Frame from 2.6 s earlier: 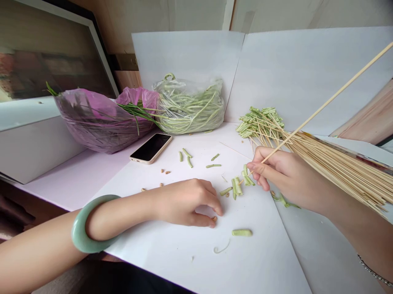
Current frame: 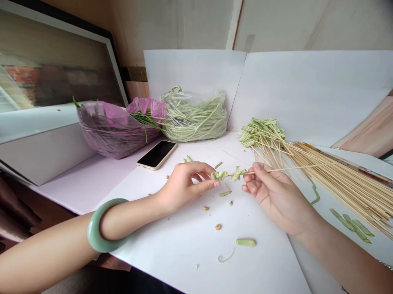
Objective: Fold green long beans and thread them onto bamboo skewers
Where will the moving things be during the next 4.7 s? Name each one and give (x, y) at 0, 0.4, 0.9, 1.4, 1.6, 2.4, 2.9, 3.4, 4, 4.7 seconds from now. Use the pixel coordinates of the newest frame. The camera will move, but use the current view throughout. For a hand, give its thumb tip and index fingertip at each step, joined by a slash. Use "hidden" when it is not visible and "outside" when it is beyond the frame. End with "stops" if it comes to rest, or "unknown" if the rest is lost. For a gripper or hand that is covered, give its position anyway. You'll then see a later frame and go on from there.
bamboo skewer with green bean pieces: (261, 171) (258, 171) (249, 179) (246, 178) (244, 181) (240, 179) (239, 179) (240, 177) (242, 181) (242, 182)
left hand: (222, 184)/(218, 180) (215, 169)/(211, 172) (220, 180)/(214, 178) (214, 172)/(211, 172) (214, 175)/(210, 175) (210, 174)/(204, 174) (213, 177)/(206, 175) (213, 171)/(206, 167) (211, 175)/(204, 172) (209, 171)/(205, 172)
right hand: (251, 162)/(252, 173) (253, 163)/(252, 169) (243, 171)/(243, 179) (245, 170)/(245, 177) (240, 174)/(241, 180) (242, 173)/(243, 178) (238, 174)/(241, 180) (243, 171)/(245, 177) (239, 175)/(243, 182) (235, 174)/(243, 185)

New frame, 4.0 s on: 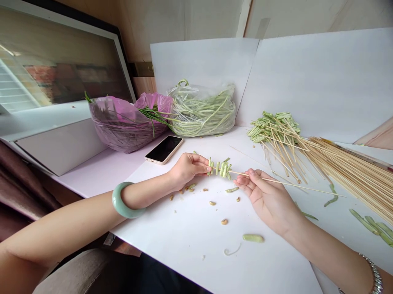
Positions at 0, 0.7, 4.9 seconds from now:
left hand: (218, 170)/(211, 167) (216, 166)/(212, 167) (214, 163)/(216, 160)
right hand: (248, 170)/(252, 178) (244, 169)/(252, 180) (381, 183)/(377, 179)

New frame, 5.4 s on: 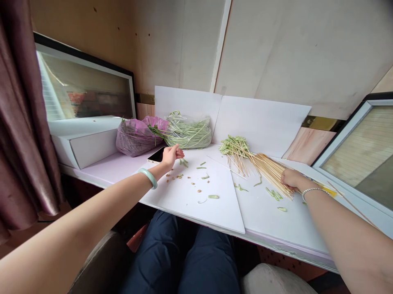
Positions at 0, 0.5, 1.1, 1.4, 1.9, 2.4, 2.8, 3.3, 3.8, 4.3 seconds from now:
small brown bean seeds and scraps: (178, 177) (178, 177) (178, 177) (194, 181) (185, 173) (185, 174) (186, 178) (185, 175) (188, 169) (188, 169)
left hand: (184, 147)/(184, 146) (181, 168)/(183, 166) (184, 182)/(189, 168) (193, 181)/(198, 167) (189, 156)/(191, 161) (177, 171)/(181, 173) (181, 174)/(184, 175) (184, 172)/(186, 170) (183, 157)/(184, 156) (164, 155)/(162, 146)

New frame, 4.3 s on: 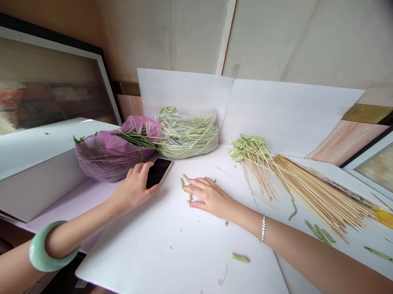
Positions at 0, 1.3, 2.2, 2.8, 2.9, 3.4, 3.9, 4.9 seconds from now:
left hand: (158, 183)/(153, 166) (150, 164)/(152, 166) (155, 165)/(158, 164) (145, 171)/(154, 175) (145, 171)/(154, 175) (148, 179)/(151, 172) (142, 173)/(151, 174) (145, 174)/(150, 171)
right hand: (189, 206)/(183, 191) (218, 189)/(212, 176) (248, 182)/(243, 171) (251, 181)/(246, 171) (251, 182)/(246, 171) (249, 183)/(244, 172) stops

